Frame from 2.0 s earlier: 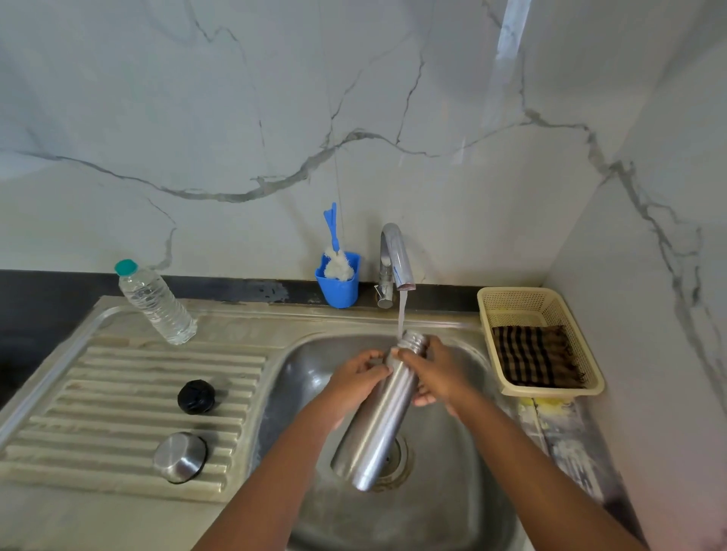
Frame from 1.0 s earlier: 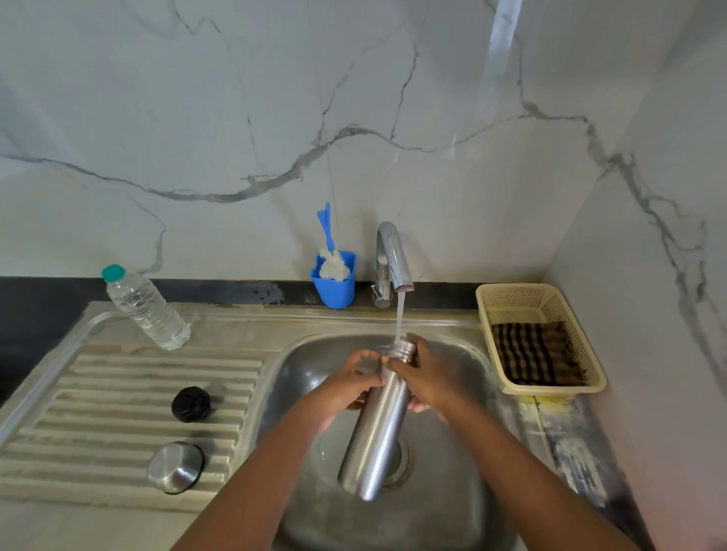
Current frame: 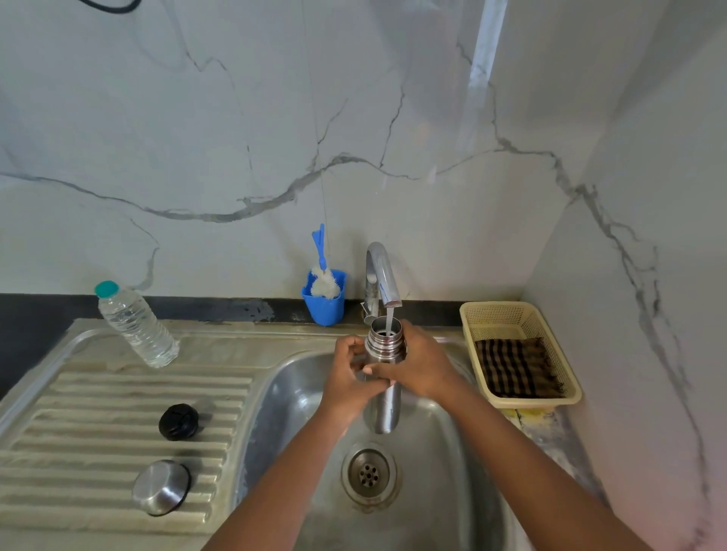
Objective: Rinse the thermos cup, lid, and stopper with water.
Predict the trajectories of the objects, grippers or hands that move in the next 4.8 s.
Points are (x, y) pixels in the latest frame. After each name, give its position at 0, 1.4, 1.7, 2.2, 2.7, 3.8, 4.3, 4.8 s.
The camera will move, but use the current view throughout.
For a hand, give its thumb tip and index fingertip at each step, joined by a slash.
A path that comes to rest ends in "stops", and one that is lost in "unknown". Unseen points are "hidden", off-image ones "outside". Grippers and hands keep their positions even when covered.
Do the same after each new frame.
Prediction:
stainless steel thermos bottle: (384, 376) (382, 357) (382, 367) (358, 458) (356, 485) (388, 374) (395, 369) (388, 355)
left hand: (394, 383)/(370, 345) (361, 365)/(365, 336) (361, 356)/(370, 335) (389, 365)/(396, 357) (388, 356)/(393, 354) (404, 356)/(395, 323) (403, 355)/(377, 314) (404, 358)/(383, 317)
right hand: (363, 371)/(381, 332) (368, 361)/(380, 323) (363, 363)/(377, 328) (378, 396)/(389, 407) (374, 422)/(380, 449) (371, 380)/(391, 337) (380, 380)/(392, 340) (375, 374)/(386, 329)

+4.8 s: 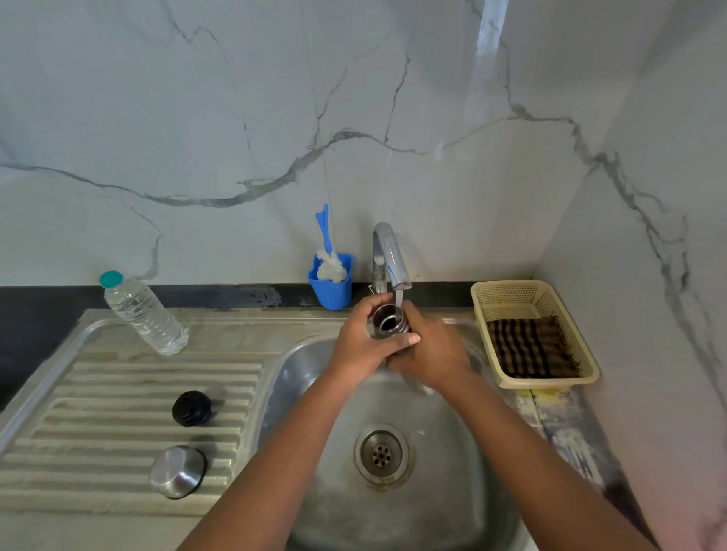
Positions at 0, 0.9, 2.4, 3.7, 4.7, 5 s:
stainless steel thermos bottle: (398, 339) (389, 414) (411, 364) (405, 340) (433, 382) (431, 386)
left hand: (415, 341)/(392, 300) (404, 331)/(395, 309) (420, 316)/(408, 306) (416, 314)/(391, 300) (423, 307)/(413, 305) (417, 309)/(408, 302)
right hand: (385, 357)/(395, 311) (389, 372)/(419, 339) (398, 403)/(425, 364) (452, 365)/(416, 377) (435, 465)/(454, 412) (461, 416)/(439, 414)

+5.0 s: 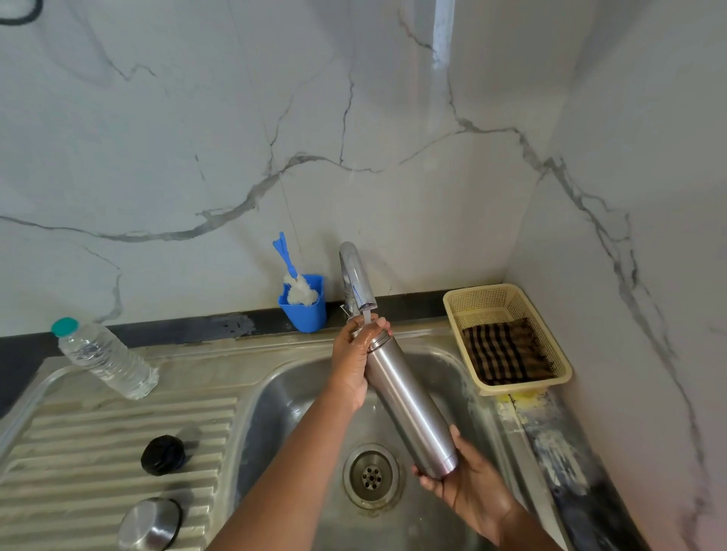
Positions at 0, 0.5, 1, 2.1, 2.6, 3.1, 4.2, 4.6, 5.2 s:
stainless steel thermos bottle: (409, 403) (388, 371) (371, 354) (387, 371) (362, 381) (375, 350) (390, 371) (383, 372) (395, 377)
left hand: (388, 326)/(379, 319) (381, 333)/(361, 318) (383, 332)/(356, 316) (363, 315)/(347, 310) (353, 402)/(358, 405) (405, 374)/(375, 330) (379, 321)/(354, 313) (356, 316)/(338, 319) (396, 322)/(369, 316)
right hand: (440, 431)/(421, 430) (434, 391)/(408, 403) (408, 382)/(393, 385) (409, 442)/(433, 388) (343, 354)/(355, 329) (363, 313)/(385, 319) (394, 431)/(421, 381) (430, 392)/(411, 402) (391, 452)/(418, 401)

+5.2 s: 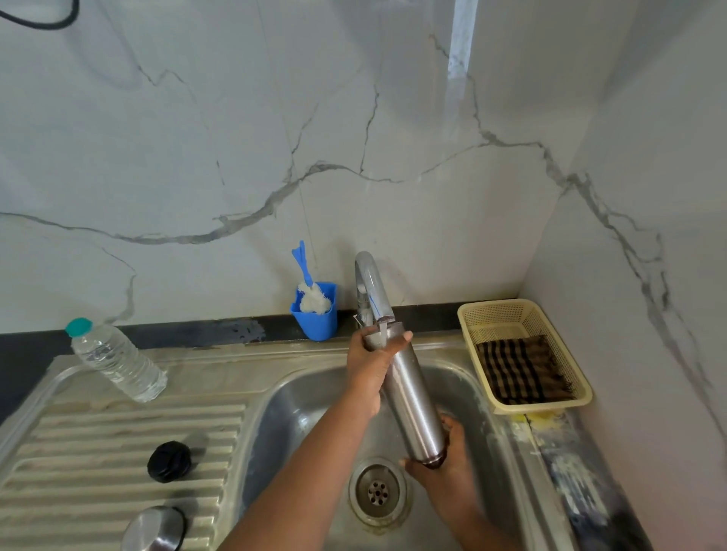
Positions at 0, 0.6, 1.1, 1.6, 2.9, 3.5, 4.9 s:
stainless steel thermos bottle: (408, 392) (394, 385) (381, 394) (400, 398) (406, 391) (404, 403) (402, 404)
left hand: (412, 336)/(383, 328) (342, 374)/(345, 395) (405, 412)/(383, 373) (405, 376)/(388, 342) (400, 327)/(379, 320) (393, 334)/(382, 328) (382, 344)/(364, 334)
right hand: (401, 470)/(431, 417) (407, 390)/(425, 360) (358, 350)/(377, 338) (379, 351)/(379, 333) (446, 417)/(425, 421) (421, 488)/(432, 433) (411, 471)/(430, 420)

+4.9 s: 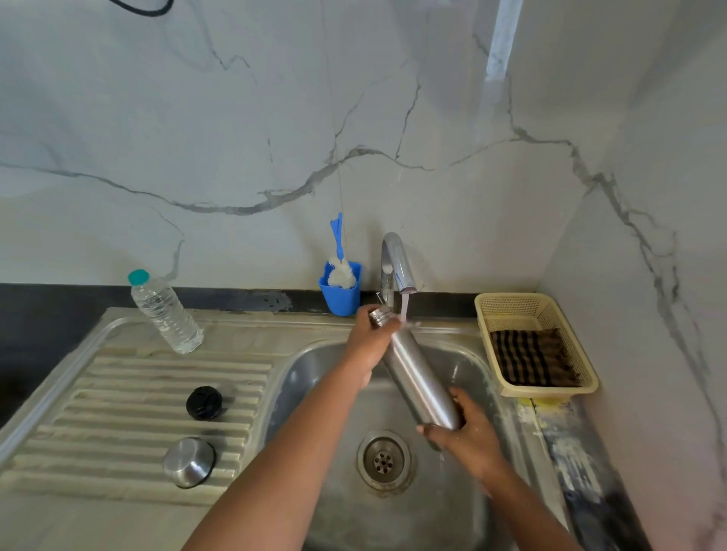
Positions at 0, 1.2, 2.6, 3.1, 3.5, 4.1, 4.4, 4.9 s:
stainless steel thermos bottle: (416, 373) (389, 396) (113, 376) (122, 399) (106, 401) stops
black thermos stopper: (204, 402) (204, 402) (204, 402) (204, 402) (204, 402) (203, 402) (216, 396) (378, 358)
left hand: (402, 316)/(386, 307) (360, 410)/(395, 456) (84, 387)/(66, 335) (104, 417)/(78, 365) (104, 413)/(63, 363) (175, 459)/(181, 395) (188, 437)/(195, 378) (348, 375)/(366, 340)
right hand: (419, 433)/(440, 391) (350, 391)/(378, 336) (117, 419)/(139, 359) (120, 436)/(132, 389) (149, 425)/(150, 383) (191, 426)/(204, 382) (210, 407)/(218, 379) (372, 366)/(383, 348)

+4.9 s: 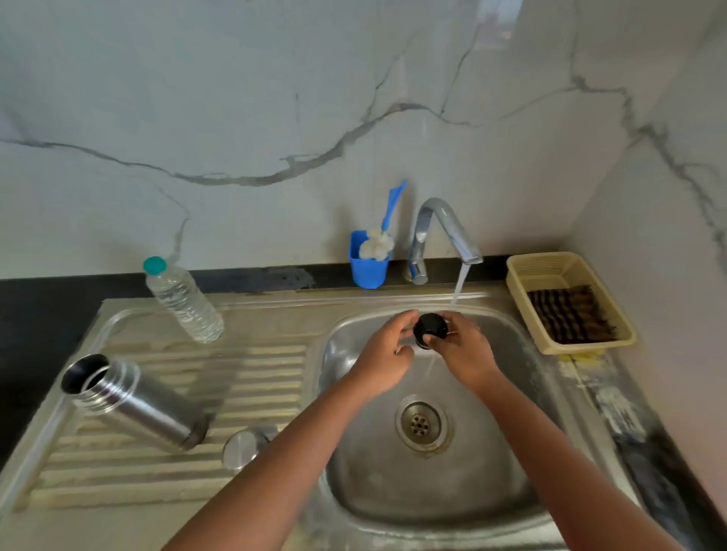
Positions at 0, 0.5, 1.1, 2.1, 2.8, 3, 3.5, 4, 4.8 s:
black thermos stopper: (431, 331) (460, 309) (454, 314) (459, 304) (451, 299) (459, 296) (449, 296) (465, 300) (464, 295)
left hand: (406, 351)/(418, 314) (446, 306)/(452, 288) (450, 302)/(451, 292) (478, 299)/(476, 288) (453, 304)/(442, 288) (443, 290)/(453, 291) (431, 284)/(451, 292) (481, 294)/(468, 284) (440, 284)/(458, 307)
right hand: (425, 339)/(431, 319) (461, 289)/(451, 301) (457, 298)/(451, 293) (471, 306)/(454, 318) (455, 294)/(455, 277) (453, 297)/(452, 276) (448, 296)/(445, 280) (478, 287)/(452, 308) (447, 293)/(463, 287)

